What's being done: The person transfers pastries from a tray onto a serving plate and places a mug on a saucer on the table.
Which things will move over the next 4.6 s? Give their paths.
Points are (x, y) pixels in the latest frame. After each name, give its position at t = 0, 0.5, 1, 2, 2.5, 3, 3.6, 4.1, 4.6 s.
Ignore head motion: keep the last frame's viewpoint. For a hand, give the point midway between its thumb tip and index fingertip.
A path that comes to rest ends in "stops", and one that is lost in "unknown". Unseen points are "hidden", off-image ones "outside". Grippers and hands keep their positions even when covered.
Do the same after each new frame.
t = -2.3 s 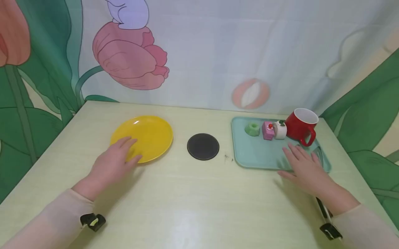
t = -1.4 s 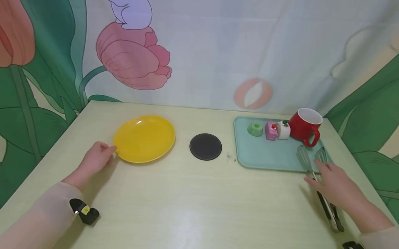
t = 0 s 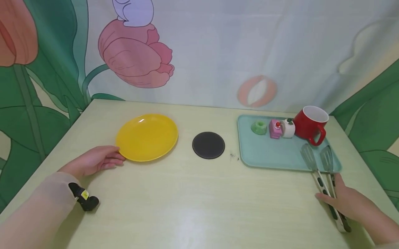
metal tongs: (327, 185) (327, 183) (331, 180) (324, 174) (311, 168) (302, 163) (295, 161) (291, 158) (287, 153)
right hand: (317, 177) (317, 180) (325, 180) (317, 174) (306, 171) (298, 167) (290, 164) (286, 162) (283, 158)

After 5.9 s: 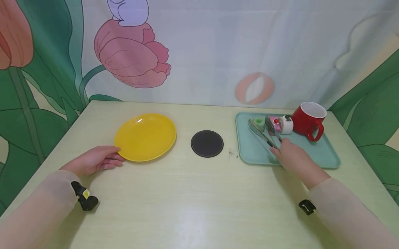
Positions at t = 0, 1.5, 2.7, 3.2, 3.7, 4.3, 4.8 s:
metal tongs: (276, 143) (274, 145) (276, 142) (276, 143) (272, 142) (269, 143) (265, 143)
green round pastry: (258, 124) (259, 124) (258, 120) (256, 122) (252, 121) (249, 121) (244, 121)
right hand: (271, 148) (271, 149) (273, 147) (273, 147) (269, 146) (267, 146) (262, 146)

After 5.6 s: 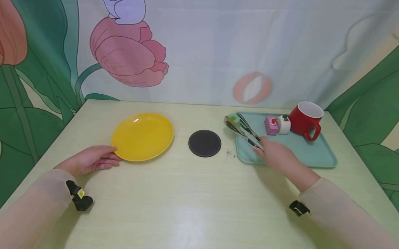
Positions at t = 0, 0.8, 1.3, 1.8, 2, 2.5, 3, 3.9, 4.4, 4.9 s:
metal tongs: (254, 141) (245, 141) (239, 141) (231, 143) (229, 143) (223, 144) (217, 142) (207, 142) (199, 145) (193, 146)
green round pastry: (233, 120) (224, 120) (216, 121) (209, 123) (207, 123) (201, 125) (194, 124) (183, 123) (175, 127) (168, 129)
right hand: (253, 145) (245, 145) (240, 145) (233, 147) (231, 147) (226, 148) (220, 145) (211, 145) (204, 149) (198, 150)

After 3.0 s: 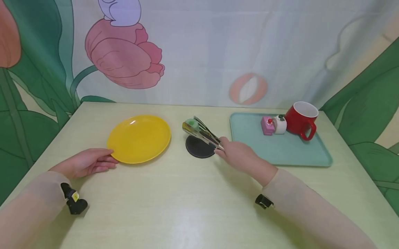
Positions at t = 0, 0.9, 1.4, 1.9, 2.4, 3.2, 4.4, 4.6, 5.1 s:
metal tongs: (214, 142) (204, 143) (196, 146) (190, 147) (184, 147) (175, 147) (160, 149) (156, 150) (153, 150)
green round pastry: (191, 124) (180, 125) (172, 129) (165, 130) (159, 132) (152, 133) (137, 138) (133, 139) (130, 140)
right hand: (217, 146) (208, 146) (202, 150) (195, 151) (190, 151) (182, 150) (168, 153) (166, 154) (163, 154)

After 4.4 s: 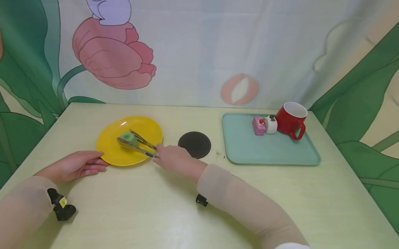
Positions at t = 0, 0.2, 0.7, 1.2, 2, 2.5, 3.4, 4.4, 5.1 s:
metal tongs: (152, 151) (148, 152) (144, 152) (143, 155) (141, 157) (144, 157) (140, 156) (147, 156) (158, 154)
green round pastry: (128, 139) (124, 140) (121, 142) (119, 145) stops
right hand: (161, 155) (158, 155) (155, 156) (152, 157) (152, 161) (155, 161) (151, 160) (158, 160) (168, 159)

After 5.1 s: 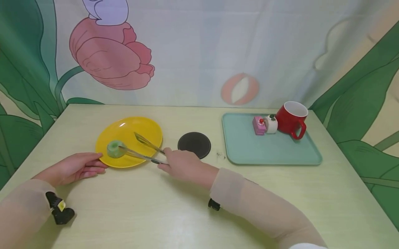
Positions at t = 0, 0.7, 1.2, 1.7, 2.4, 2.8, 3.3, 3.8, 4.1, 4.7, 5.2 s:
metal tongs: (157, 156) (166, 154) (173, 152) (183, 150) (198, 147) (204, 146) (213, 145) (220, 145) (224, 145) (239, 145) (249, 142)
right hand: (167, 160) (174, 158) (181, 156) (189, 154) (202, 150) (207, 149) (215, 147) (222, 146) (226, 147) (238, 146) (247, 144)

